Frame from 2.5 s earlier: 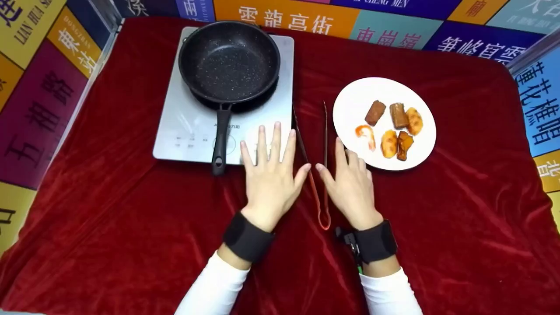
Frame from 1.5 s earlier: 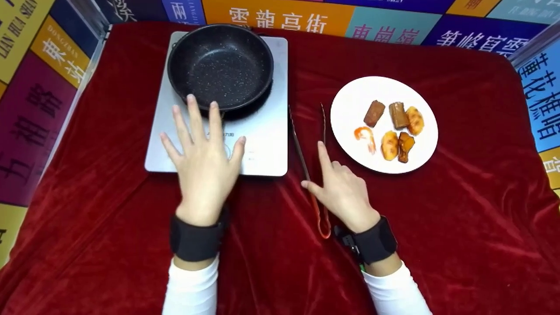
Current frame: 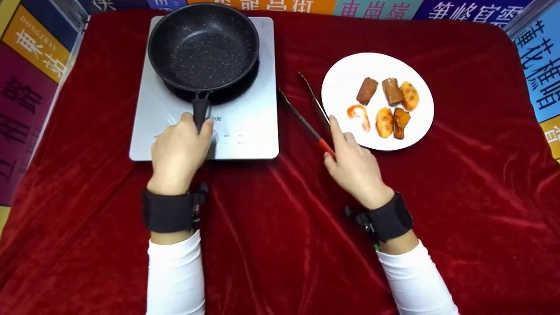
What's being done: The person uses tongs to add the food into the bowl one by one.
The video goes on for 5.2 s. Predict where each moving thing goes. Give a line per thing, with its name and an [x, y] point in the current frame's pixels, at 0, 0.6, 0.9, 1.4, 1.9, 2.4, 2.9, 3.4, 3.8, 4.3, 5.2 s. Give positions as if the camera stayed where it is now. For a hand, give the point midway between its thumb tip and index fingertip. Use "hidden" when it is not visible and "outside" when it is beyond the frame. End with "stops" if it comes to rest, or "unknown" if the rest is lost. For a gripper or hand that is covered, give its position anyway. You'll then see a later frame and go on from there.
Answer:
metal tongs with red handle: [320, 136] [346, 125] [364, 114] [389, 112] [404, 117] [407, 118] [402, 121] [398, 123] [387, 126] [376, 124] [379, 118]
reddish-brown pork rib piece: [367, 90] [367, 90] [367, 90] [367, 90] [367, 90] [367, 90] [367, 90] [367, 90] [367, 90] [348, 80] [348, 78]
left hand: [211, 122] [212, 120] [213, 124] [219, 121] [216, 107] [219, 106] stops
right hand: [333, 133] [362, 132] [382, 129] [403, 126] [417, 136] [423, 140] [417, 144] [414, 145] [402, 146] [391, 142] [392, 139]

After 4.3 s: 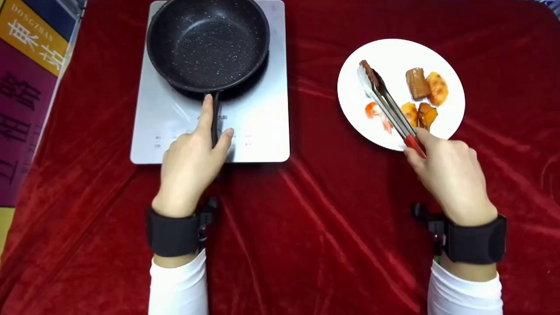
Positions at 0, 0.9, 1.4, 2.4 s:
metal tongs with red handle: [401, 124] [404, 117] [404, 114] [399, 103]
reddish-brown pork rib piece: [369, 73] [369, 72] [364, 73] [356, 50]
right hand: [417, 146] [419, 143] [420, 142] [411, 123]

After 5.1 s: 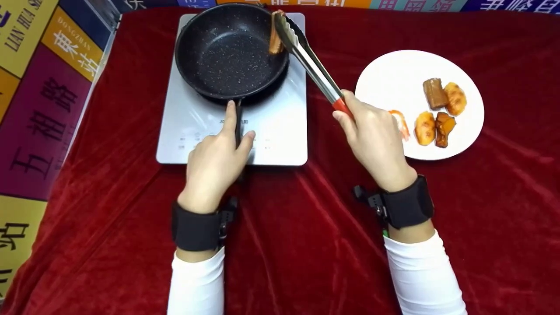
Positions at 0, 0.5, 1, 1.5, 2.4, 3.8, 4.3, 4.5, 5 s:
metal tongs with red handle: [326, 86] [329, 88] [329, 89] [326, 92] [342, 88] [410, 113] [436, 124] [441, 131] [458, 136]
reddish-brown pork rib piece: [276, 36] [276, 39] [228, 60] stops
right hand: [341, 102] [344, 102] [345, 102] [344, 103] [357, 101] [423, 128] [450, 139] [452, 151] [465, 152]

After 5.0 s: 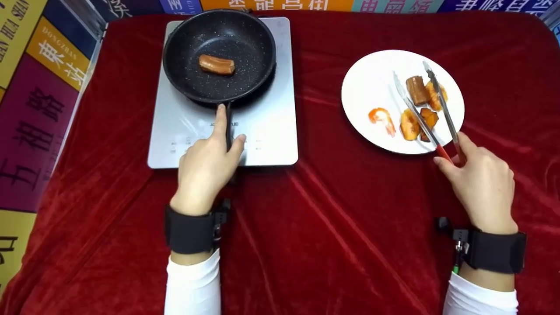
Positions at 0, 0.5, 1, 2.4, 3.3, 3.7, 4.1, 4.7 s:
metal tongs with red handle: [440, 129] [441, 137] [441, 140] [439, 135] [428, 122] [414, 110] [387, 87] [321, 76]
brown pork rib piece: [417, 90] [417, 90] [415, 90] [409, 84] [399, 66] [381, 45] [346, 17] [273, 9]
right hand: [448, 144] [449, 149] [449, 157] [452, 151] [440, 138] [422, 125] [397, 105] [336, 93]

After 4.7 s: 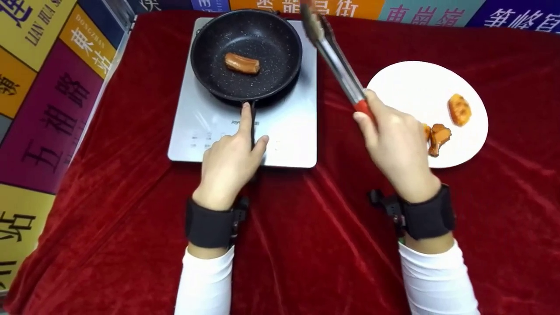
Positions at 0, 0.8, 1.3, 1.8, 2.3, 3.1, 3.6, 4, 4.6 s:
metal tongs with red handle: [349, 82] [307, 82] [295, 80] [290, 86] [286, 88] [297, 87] [320, 86] [338, 87] [377, 105]
brown pork rib piece: [309, 12] [267, 26] [254, 27] [245, 42] [248, 47] stops
right hand: [363, 99] [323, 97] [311, 97] [305, 98] [303, 103] [316, 102] [339, 99] [355, 100] [395, 119]

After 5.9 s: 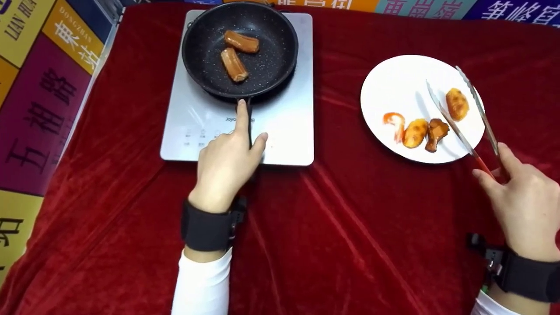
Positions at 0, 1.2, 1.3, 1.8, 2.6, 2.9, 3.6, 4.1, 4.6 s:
metal tongs with red handle: [479, 140] [485, 155] [484, 154] [478, 155] [472, 148] [472, 144] [454, 125] [399, 88] [343, 71]
golden grilled chicken wing: [457, 104] [459, 103] [458, 104] [459, 105] [459, 100] [458, 97] [432, 79] [366, 38] [306, 23]
right hand: [491, 153] [498, 168] [496, 167] [489, 169] [480, 164] [479, 160] [463, 141] [408, 107] [356, 89]

